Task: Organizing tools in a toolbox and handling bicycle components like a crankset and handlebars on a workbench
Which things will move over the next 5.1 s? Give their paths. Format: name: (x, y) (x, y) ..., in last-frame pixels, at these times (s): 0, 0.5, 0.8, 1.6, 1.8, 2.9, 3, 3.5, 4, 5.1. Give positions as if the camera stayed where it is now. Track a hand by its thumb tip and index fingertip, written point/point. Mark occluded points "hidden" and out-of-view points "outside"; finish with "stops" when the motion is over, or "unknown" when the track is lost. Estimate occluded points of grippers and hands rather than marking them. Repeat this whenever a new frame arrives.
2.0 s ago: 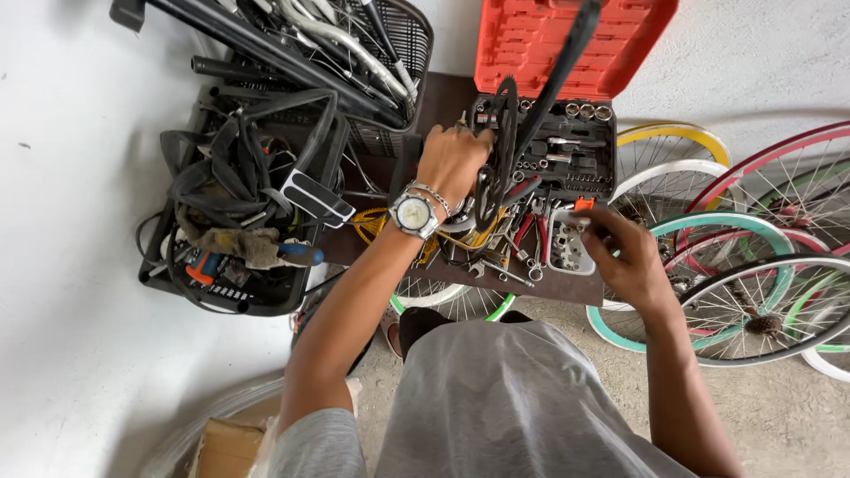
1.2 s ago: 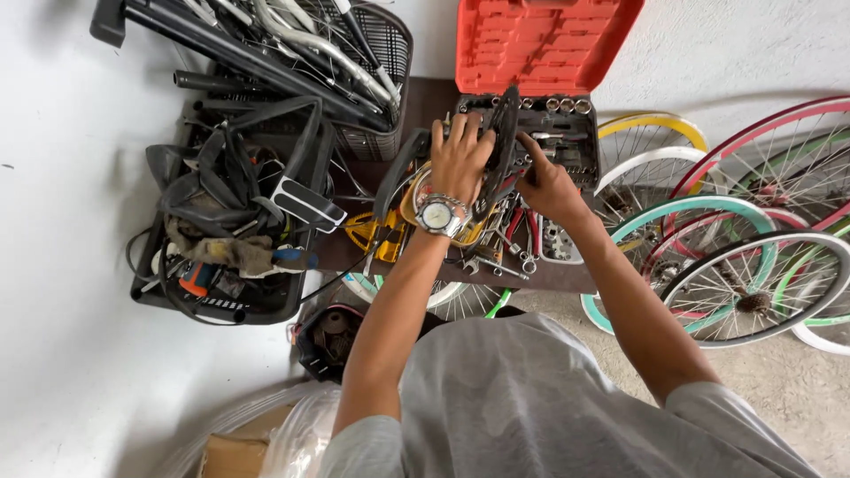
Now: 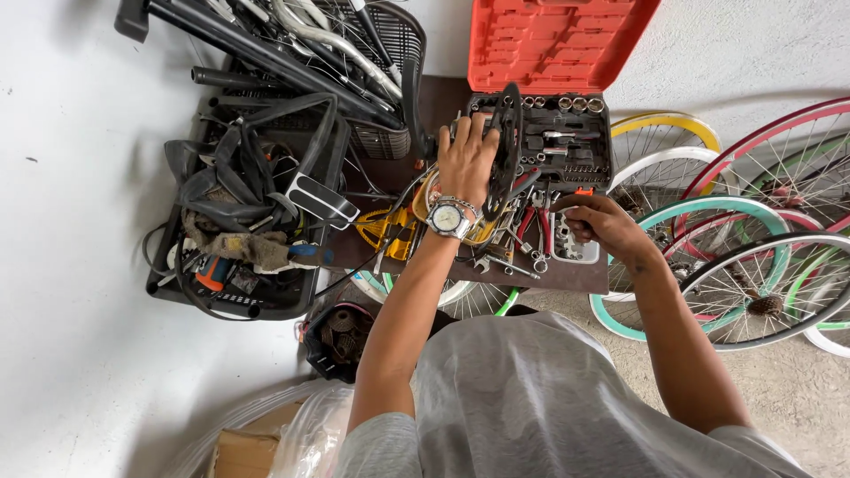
bicycle crankset with silver chainring: (503, 151) (498, 157) (498, 154) (500, 164) (503, 165) (500, 167) (500, 162) (489, 170) (479, 173) (462, 201)
left hand: (476, 158)/(490, 145) (471, 160)/(483, 142) (472, 156)/(486, 142) (477, 170)/(486, 153) (474, 172)/(489, 154) (485, 167)/(494, 151) (484, 170)/(494, 146) (478, 178)/(477, 163) (463, 172)/(465, 163) (264, 181)/(265, 183)
right hand: (568, 214)/(553, 206) (554, 222)/(539, 217) (556, 190)/(539, 155) (522, 207)/(513, 164) (524, 220)/(505, 196) (543, 219)/(530, 223) (554, 210)/(538, 210) (571, 219)/(553, 209) (567, 219)/(552, 207) (484, 249)/(478, 232)

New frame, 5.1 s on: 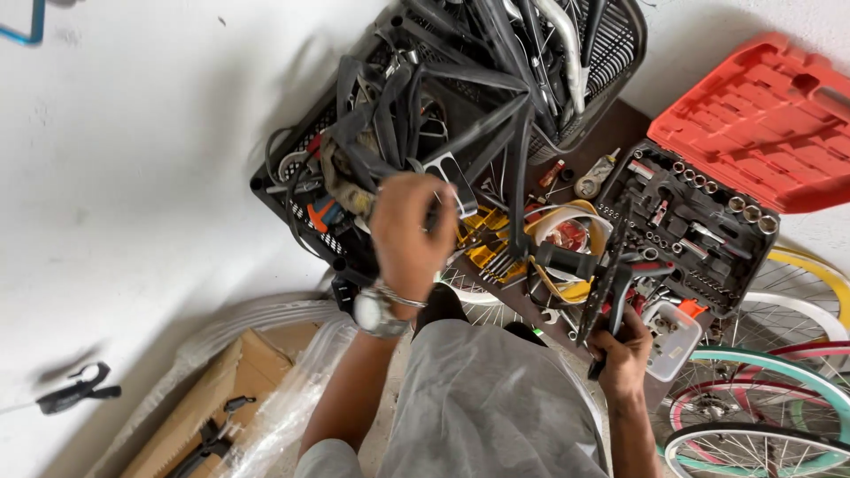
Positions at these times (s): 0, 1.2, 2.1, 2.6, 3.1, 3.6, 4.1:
bicycle crankset with silver chainring: (602, 281) (432, 111) (460, 139) (457, 143) (462, 132) (453, 106) (453, 106)
black handlebar with grips: hidden hidden hidden outside (387, 8) (395, 67) (446, 136)
left hand: (449, 189)/(445, 188) (341, 99)/(340, 107) outside outside (262, 103)/(257, 91) (298, 243)/(294, 223) (392, 153)/(410, 119)
right hand: (592, 338)/(599, 321) (432, 167)/(456, 152) (445, 195)/(471, 180) (449, 217)/(465, 206) (435, 206)/(459, 214) (411, 104)/(384, 132) (460, 152)/(455, 171)

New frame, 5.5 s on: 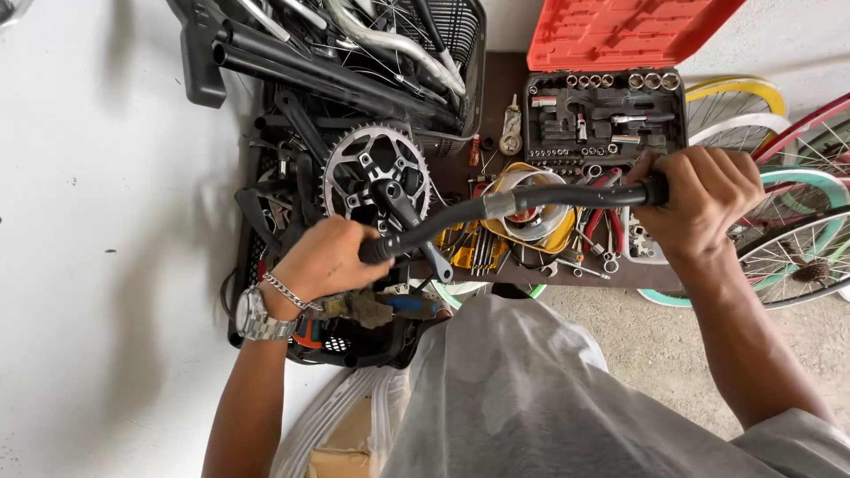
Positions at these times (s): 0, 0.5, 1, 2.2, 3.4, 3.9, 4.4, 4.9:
black handlebar with grips: (502, 203) (517, 227) (500, 230) (396, 310) (271, 313) (256, 215) (232, 169) (309, 128)
left hand: (388, 268)/(382, 258) (343, 240)/(356, 246) (366, 215)/(351, 222) (398, 284)/(385, 299) (224, 431)/(189, 449) (226, 343)/(195, 340) (152, 225)/(109, 225) (298, 150)/(298, 119)
right hand: (651, 147)/(670, 194) (623, 205)/(632, 209) (613, 204)/(618, 220) (509, 362)/(513, 349) (524, 175)/(511, 181) (496, 196)/(486, 204) (555, 219)/(542, 216) (577, 271)/(563, 267)

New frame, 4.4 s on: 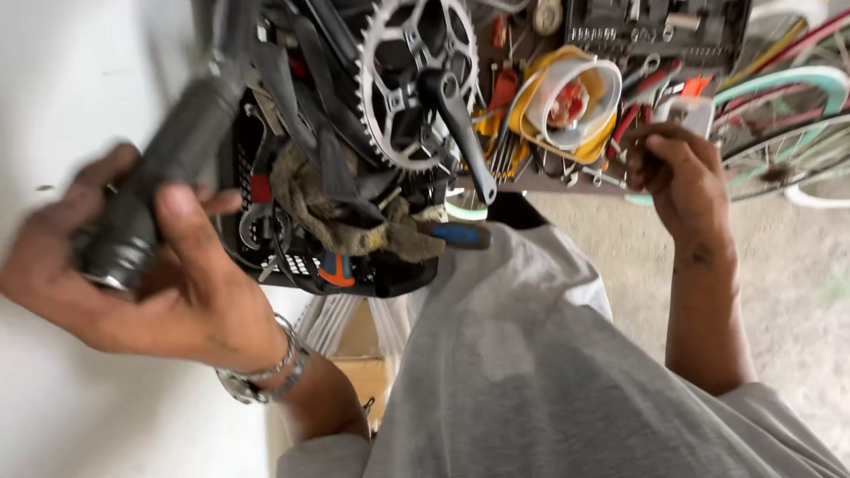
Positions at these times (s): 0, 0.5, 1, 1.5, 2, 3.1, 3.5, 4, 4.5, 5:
black handlebar with grips: (226, 60) outside outside stops
yellow container holding a clear tub and tools: (567, 104) (567, 104) (567, 104) (568, 109) (578, 105) (620, 91) (417, 130) (214, 247) (240, 145) (298, 144)
left hand: (158, 199)/(73, 206) (347, 34)/outside (584, 165)/(584, 161) (563, 152)/(559, 151) (562, 142)/(553, 126) (587, 166)/(601, 167) (442, 223)/(421, 185) (271, 303)/(266, 275) (273, 180)/(287, 179) (289, 202)/(354, 202)
right hand: (650, 144)/(631, 139) (653, 206)/(636, 199) (672, 260)/(662, 248) (697, 326)/(686, 318) (679, 318)/(668, 307) (679, 270)/(667, 259) (599, 218)/(596, 187) (488, 201)/(487, 169) (511, 213)/(507, 192) (525, 165)/(501, 164)

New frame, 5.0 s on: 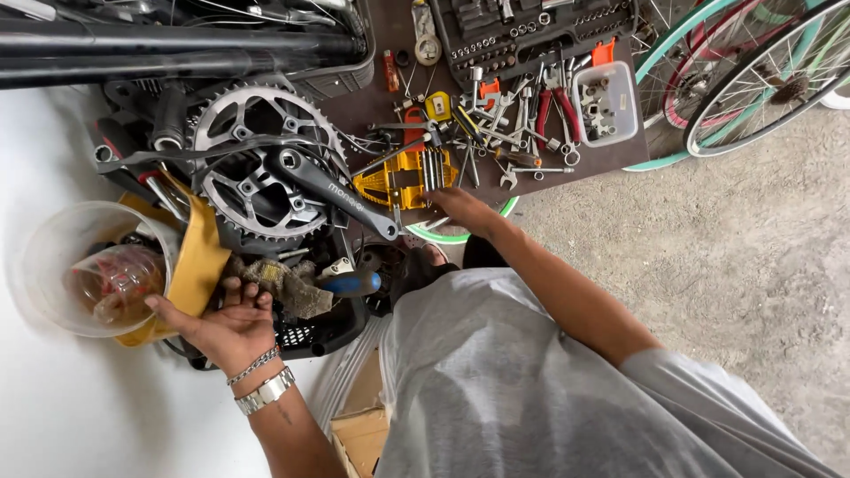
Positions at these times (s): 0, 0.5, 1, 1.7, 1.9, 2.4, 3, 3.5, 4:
yellow container holding a clear tub and tools: (133, 263) (110, 260) (109, 245) (200, 176) stops
left hand: (147, 308)/(227, 286) (154, 295)/(204, 285) (183, 305)/(210, 290) (447, 158)/(434, 162) (432, 122)/(408, 116) (424, 99)/(413, 101) (527, 128)/(521, 126) (472, 137)/(466, 143) (427, 143)/(411, 142)
right hand: (428, 192)/(415, 195) (367, 150)/(361, 151) (386, 138)/(380, 157) (640, 94)/(630, 94) (619, 118)/(607, 120) (633, 104)/(621, 105) (517, 115)/(516, 116) (520, 118)/(524, 118) (542, 125)/(538, 121)

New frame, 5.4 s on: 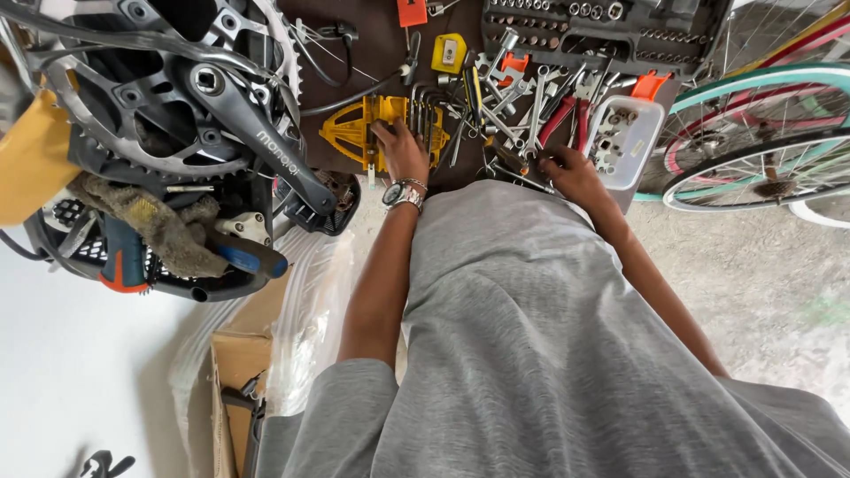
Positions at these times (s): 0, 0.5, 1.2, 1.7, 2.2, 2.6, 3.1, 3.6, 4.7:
slim metal socket wrench: (372, 162) (372, 164) (367, 170) (396, 169) (561, 118) (619, 97) (608, 96) outside hidden
left hand: (418, 137)/(400, 119) (379, 170)/(359, 165) (370, 178)/(364, 172) (384, 174)/(393, 176) (463, 132)/(475, 128) (484, 111)/(488, 105) (488, 118)/(496, 112) (409, 155)/(411, 154) (385, 19)/outside
right hand: (539, 161)/(541, 152) (528, 176)/(526, 167) (527, 180)/(528, 170) (522, 152)/(521, 141) (553, 117)/(540, 128) (597, 92)/(585, 103) (577, 108)/(571, 117) outside (637, 190)/(638, 172)

